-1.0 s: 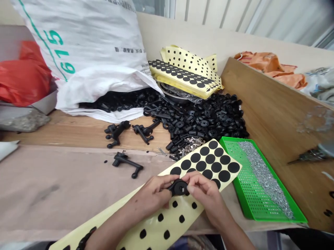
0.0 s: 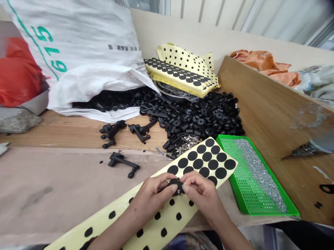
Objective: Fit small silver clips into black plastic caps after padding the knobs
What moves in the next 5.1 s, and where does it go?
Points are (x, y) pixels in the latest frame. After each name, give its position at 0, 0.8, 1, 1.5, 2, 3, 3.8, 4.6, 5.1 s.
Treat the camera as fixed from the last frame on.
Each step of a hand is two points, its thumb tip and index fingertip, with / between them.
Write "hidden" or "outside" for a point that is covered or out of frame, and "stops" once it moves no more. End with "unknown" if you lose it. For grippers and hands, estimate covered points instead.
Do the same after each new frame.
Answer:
yellow sheet of black pads: (159, 206) (159, 206) (159, 206) (159, 206) (170, 201) (160, 200) (156, 200) (151, 201) (159, 199)
black plastic crank handle: (171, 187) (170, 190) (169, 191) (161, 198) outside hidden hidden hidden hidden
black plastic crank handle: (124, 162) (124, 162) (124, 162) (124, 162) (124, 162) (124, 162) (124, 162) (124, 162) (119, 157)
black adhesive ring pad: (176, 187) (175, 189) (174, 191) (166, 192) outside hidden hidden hidden hidden
black adhesive ring pad: (173, 170) (173, 170) (173, 170) (173, 170) (173, 170) (172, 174) (172, 175) (170, 180) (173, 186)
left hand: (177, 186)/(178, 185) (176, 189)/(178, 182) (175, 191)/(179, 182) (173, 197)/(174, 185) outside (169, 191)/(172, 178) (169, 190)/(172, 178) (151, 189)/(159, 179) (123, 163)/(125, 157)
right hand: (184, 186)/(184, 191) (181, 180)/(175, 176) (180, 182)/(173, 179) (175, 196)/(162, 183) (176, 182)/(174, 174) (178, 173)/(173, 173) (178, 175)/(174, 179) (177, 182)/(175, 189) (183, 185)/(183, 190)

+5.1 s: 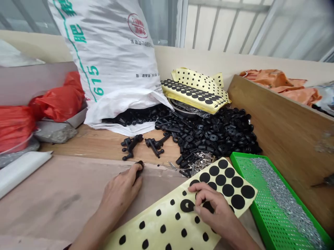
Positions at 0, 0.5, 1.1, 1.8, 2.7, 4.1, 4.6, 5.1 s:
yellow sheet of black pads: (176, 217) (176, 217) (176, 217) (176, 217) (176, 217) (167, 243) (172, 219) (188, 209)
black plastic crank handle: (137, 170) (168, 195) (185, 205) (183, 208) (182, 207) hidden hidden hidden
left hand: (141, 176)/(142, 170) (170, 201)/(172, 185) (185, 212)/(191, 195) (184, 207)/(193, 199) (188, 206)/(189, 204) outside (122, 201)/(131, 190) (157, 146)/(157, 140)
right hand: (199, 206)/(199, 212) (202, 208)/(205, 211) (200, 209)/(203, 212) (197, 211)/(201, 213) (198, 210)/(199, 217) (186, 207)/(185, 203) (185, 204)/(181, 211) unknown

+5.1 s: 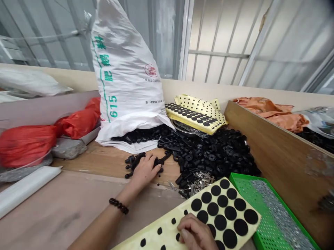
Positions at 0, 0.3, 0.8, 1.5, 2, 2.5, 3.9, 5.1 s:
yellow sheet of black pads: (185, 226) (185, 226) (177, 231) (167, 238) (165, 236) (173, 228) (168, 237) (168, 237)
black plastic crank handle: (161, 160) (162, 163) (162, 166) (162, 166) (162, 166) (162, 166) (174, 197) (187, 219)
black adhesive ring pad: hidden hidden (198, 220) (198, 220) (198, 219) (198, 225) (204, 215) (195, 218)
left hand: (158, 164)/(158, 158) (163, 168)/(160, 163) (177, 220)/(184, 206) (198, 246)/(198, 222) (198, 244)/(199, 222) (175, 206)/(182, 197) (173, 200)/(179, 189) (186, 229)/(198, 210)

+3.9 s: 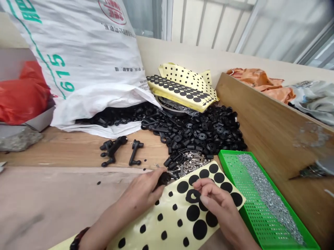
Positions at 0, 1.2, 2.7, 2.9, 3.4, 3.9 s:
yellow sheet of black pads: (164, 217) (164, 217) (164, 217) (164, 217) (155, 236) (141, 234)
black plastic crank handle: (162, 181) (176, 202) (173, 207) (174, 210) (116, 247) hidden
black adhesive ring pad: (193, 197) (184, 201) (180, 206) (180, 209) (127, 243) hidden
left hand: (160, 186)/(167, 173) (174, 214)/(188, 192) (182, 203)/(182, 201) (182, 208)/(183, 204) (140, 234)/(146, 224) unknown
right hand: (201, 197)/(204, 203) (192, 202)/(196, 208) (200, 194)/(192, 193) (189, 203)/(182, 198) (183, 241)/(176, 225) (201, 222)/(193, 218)

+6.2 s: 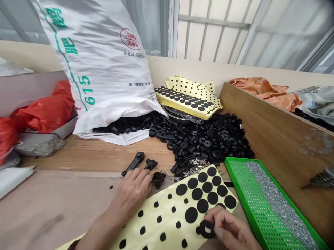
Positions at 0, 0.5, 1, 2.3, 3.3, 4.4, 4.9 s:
yellow sheet of black pads: (159, 217) (159, 217) (159, 217) (159, 217) (159, 217) (159, 217) outside
black plastic crank handle: (156, 181) (172, 210) (173, 218) (182, 221) (182, 222) (181, 221) outside
black adhesive ring pad: (207, 228) (198, 227) (192, 224) (188, 221) (187, 223) (185, 219) outside
left hand: (152, 181)/(152, 182) (162, 217)/(170, 217) (169, 223)/(177, 211) (176, 233)/(188, 211) (185, 224)/(191, 218) (188, 212)/(186, 212) outside
right hand: (217, 225)/(220, 236) (207, 223)/(211, 231) (199, 222)/(204, 230) (196, 219)/(199, 226) (196, 222)/(200, 228) (204, 211)/(197, 205) (190, 239)/(181, 226)

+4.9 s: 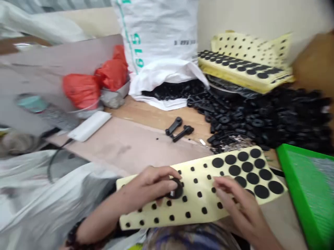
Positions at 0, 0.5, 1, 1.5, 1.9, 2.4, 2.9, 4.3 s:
yellow sheet of black pads: (197, 191) (185, 187) (185, 184) (186, 184) (192, 181) (207, 177) stops
black plastic crank handle: (183, 134) (183, 134) (183, 134) (183, 134) (183, 134) (189, 132) (226, 175) (225, 181)
black adhesive ring pad: hidden (225, 184) (225, 184) (224, 184) (226, 188) (232, 191) (235, 180) (229, 184)
right hand: (224, 193)/(216, 182) (234, 188)/(227, 181) (238, 186)/(232, 183) (235, 186)/(235, 193) (235, 192)/(236, 200) (247, 193)/(249, 199) (248, 184)/(251, 190) (245, 187)/(247, 193)

